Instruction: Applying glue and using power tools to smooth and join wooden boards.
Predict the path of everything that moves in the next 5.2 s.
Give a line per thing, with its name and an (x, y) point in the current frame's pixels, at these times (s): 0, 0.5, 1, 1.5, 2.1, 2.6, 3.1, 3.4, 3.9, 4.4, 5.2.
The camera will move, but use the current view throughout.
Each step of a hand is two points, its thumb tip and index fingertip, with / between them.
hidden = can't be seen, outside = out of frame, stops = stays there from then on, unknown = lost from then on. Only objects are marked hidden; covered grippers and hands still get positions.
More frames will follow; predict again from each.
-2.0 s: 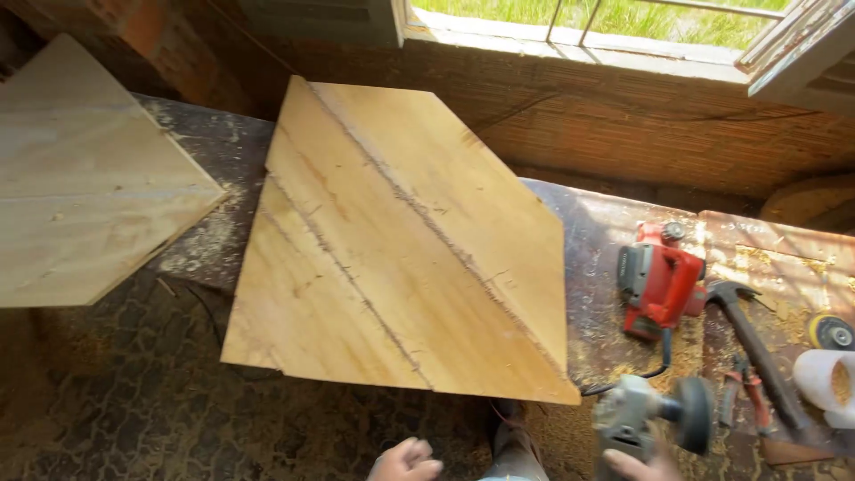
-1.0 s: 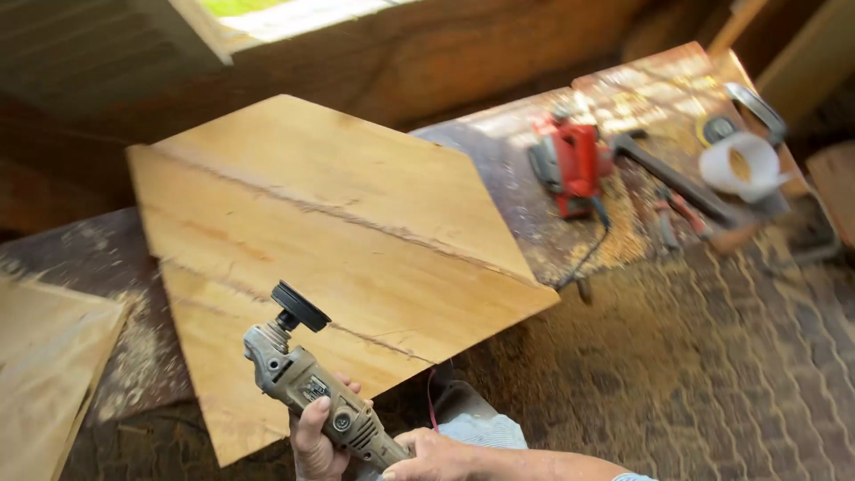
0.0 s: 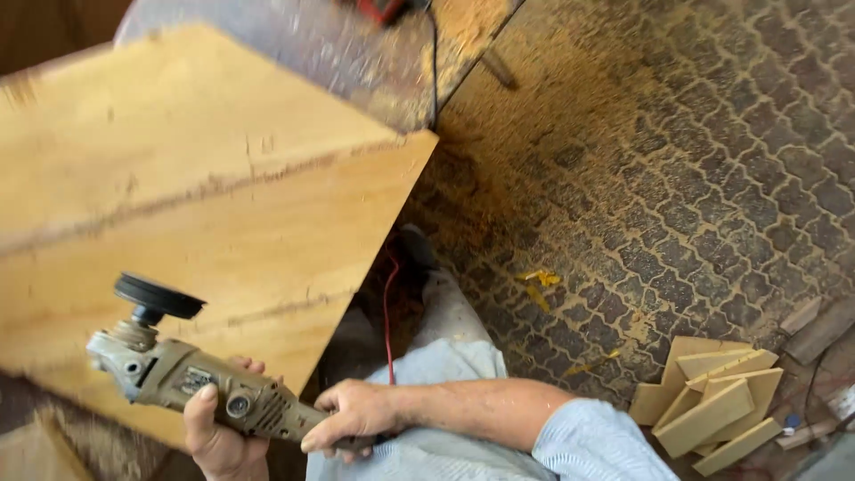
angle grinder with sanding disc: (207, 385) outside outside outside outside outside outside outside outside (363, 422) (406, 386)
red power cord with orange plug: (387, 314) (387, 314) (478, 438) (509, 366) (548, 302) outside outside (489, 358) (412, 363) (380, 306) (372, 321)
left hand: (211, 387)/(229, 356) outside unknown
right hand: (311, 442)/(314, 438) outside outside (482, 389)/(464, 382) (509, 290)/(509, 290) outside outside (481, 420)/(491, 412) (406, 353)/(415, 344) (305, 314)/(308, 307) (313, 307)/(310, 304)

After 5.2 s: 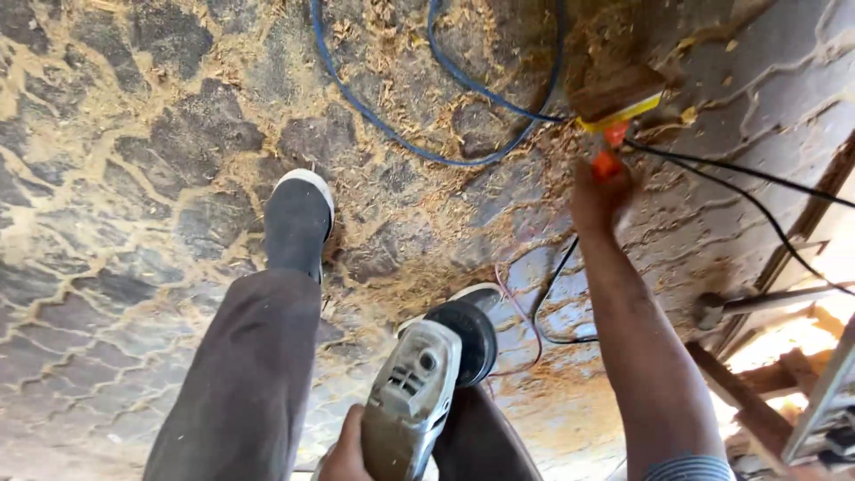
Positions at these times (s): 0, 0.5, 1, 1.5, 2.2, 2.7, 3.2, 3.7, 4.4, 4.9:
angle grinder with sanding disc: (407, 408) (393, 393) (387, 391) (361, 387) (332, 409) outside hidden hidden hidden hidden
red power cord with orange plug: (518, 305) (538, 303) (528, 351) (515, 380) (436, 375) outside stops
yellow extension socket: (620, 110) (514, 182) (443, 228) (443, 228) (443, 228) (443, 228) hidden hidden hidden hidden
left hand: (420, 476)/(361, 398) (414, 441)/(376, 384) (417, 439)/(385, 383) (397, 429)/(367, 383) (335, 448)/(337, 387) outside unknown
right hand: (578, 157)/(593, 162) (548, 207)/(556, 205) (530, 249)/(528, 239) (492, 244)/(516, 241) (486, 239)/(507, 238) outside/(386, 454) unknown

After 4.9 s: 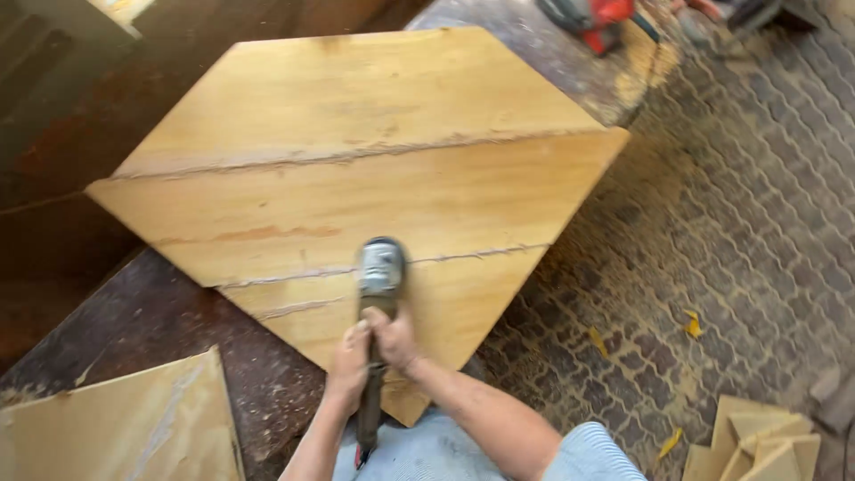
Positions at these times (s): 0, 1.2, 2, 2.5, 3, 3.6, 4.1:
angle grinder with sanding disc: (378, 310) (335, 304) (264, 321) (206, 299) (164, 263) (261, 308) (274, 431)
left hand: (365, 325)/(378, 332) (319, 319)/(334, 326) (234, 335)/(259, 337) (219, 318)/(207, 306) (198, 279)/(163, 266) (282, 338)/(244, 310) (304, 455)/(261, 433)
right hand: (370, 314)/(372, 308) (326, 305)/(324, 301) (237, 321)/(253, 311) (207, 298)/(223, 288) (332, 284)/(348, 268) (463, 269)/(496, 224) (460, 266)/(495, 220)

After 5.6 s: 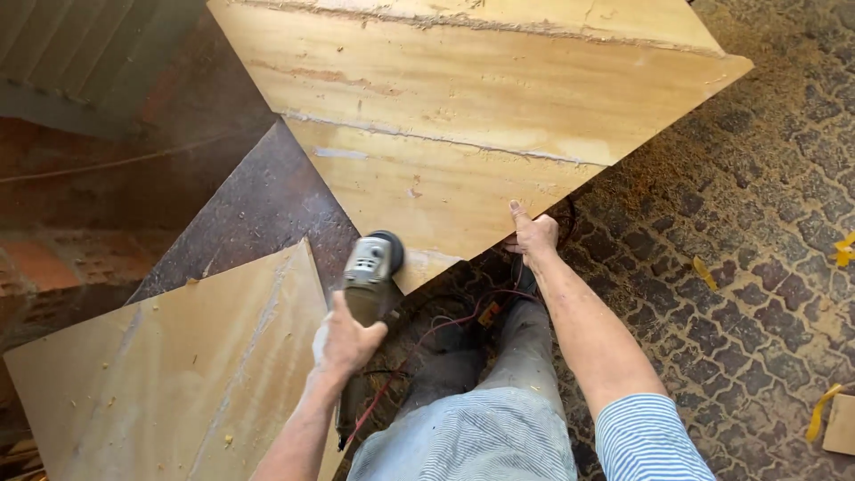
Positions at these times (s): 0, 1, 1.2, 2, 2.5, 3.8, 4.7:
angle grinder with sanding disc: (363, 301) (376, 290) (413, 302) (558, 176) (375, 169) (325, 66) (697, 32)
left hand: (385, 327)/(352, 299) (391, 324)/(360, 291) (413, 331)/(385, 299) (564, 208)/(535, 180) (396, 189)/(359, 171) (346, 73)/(309, 66) (706, 64)/(681, 25)
right hand: (514, 203)/(522, 222) (528, 197)/(530, 203) (526, 201)/(529, 206) (515, 234)/(510, 240) (513, 240)/(507, 248) (563, 196)/(560, 234) (534, 187)/(529, 207)

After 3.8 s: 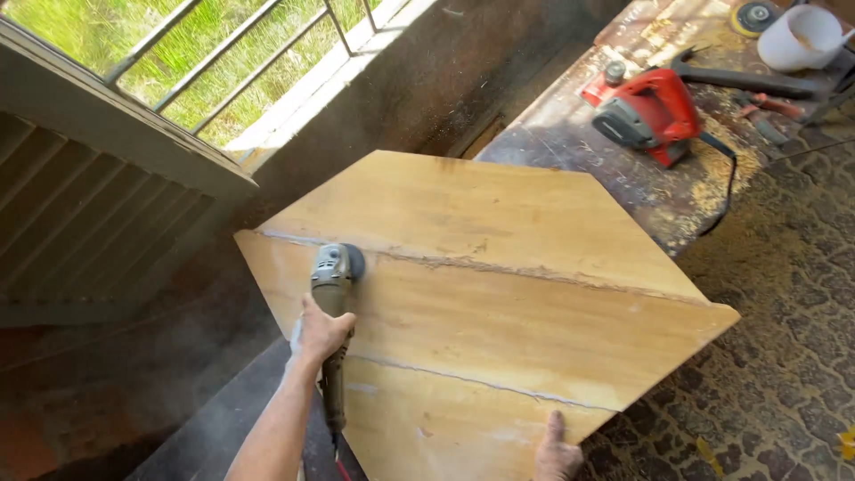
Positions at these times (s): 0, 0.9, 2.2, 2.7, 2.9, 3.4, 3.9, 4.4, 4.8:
angle grinder with sanding disc: (330, 305) (674, 329) (323, 288) (262, 292) (303, 298) (486, 298) (441, 291) (509, 239) (407, 198)
left hand: (349, 315)/(316, 301) (686, 364)/(660, 317) (339, 303)/(305, 280) (282, 299)/(244, 289) (322, 308)/(284, 292) (499, 317)/(469, 287) (463, 297)/(426, 278) (515, 253)/(487, 226) (430, 212)/(401, 203)
right hand: (557, 411)/(554, 442) (527, 414)/(522, 422) unknown

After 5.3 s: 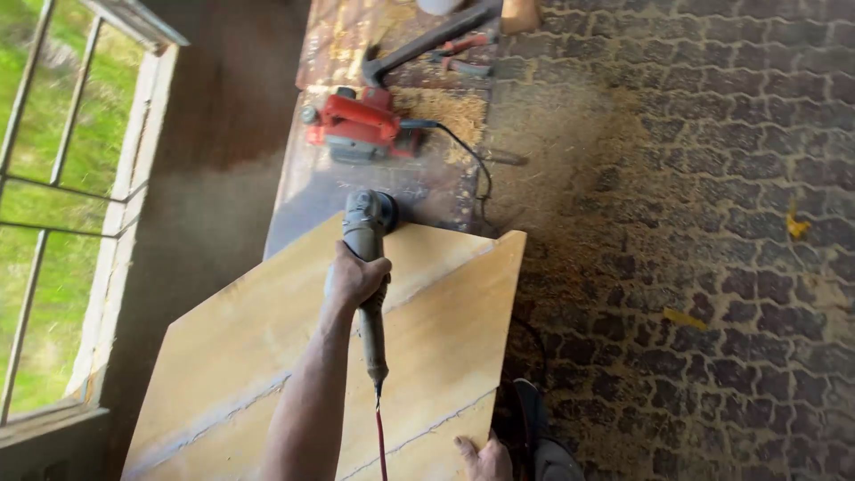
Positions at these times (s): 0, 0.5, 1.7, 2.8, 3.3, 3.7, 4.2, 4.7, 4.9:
angle grinder with sanding disc: (365, 257) (472, 295) outside (251, 458) (397, 349) (461, 326) outside outside outside
left hand: (385, 269)/(354, 255) (486, 317)/(453, 291) outside (270, 461)/(236, 464) (416, 369)/(384, 352) (469, 359)/(438, 331) outside outside outside
right hand: (459, 435)/(472, 424) (448, 432)/(461, 430) (518, 387)/(540, 391) (473, 407)/(497, 427) (460, 422)/(471, 432) (479, 420)/(490, 434) (491, 407)/(501, 420) (501, 392)/(505, 402) (505, 382)/(509, 386)

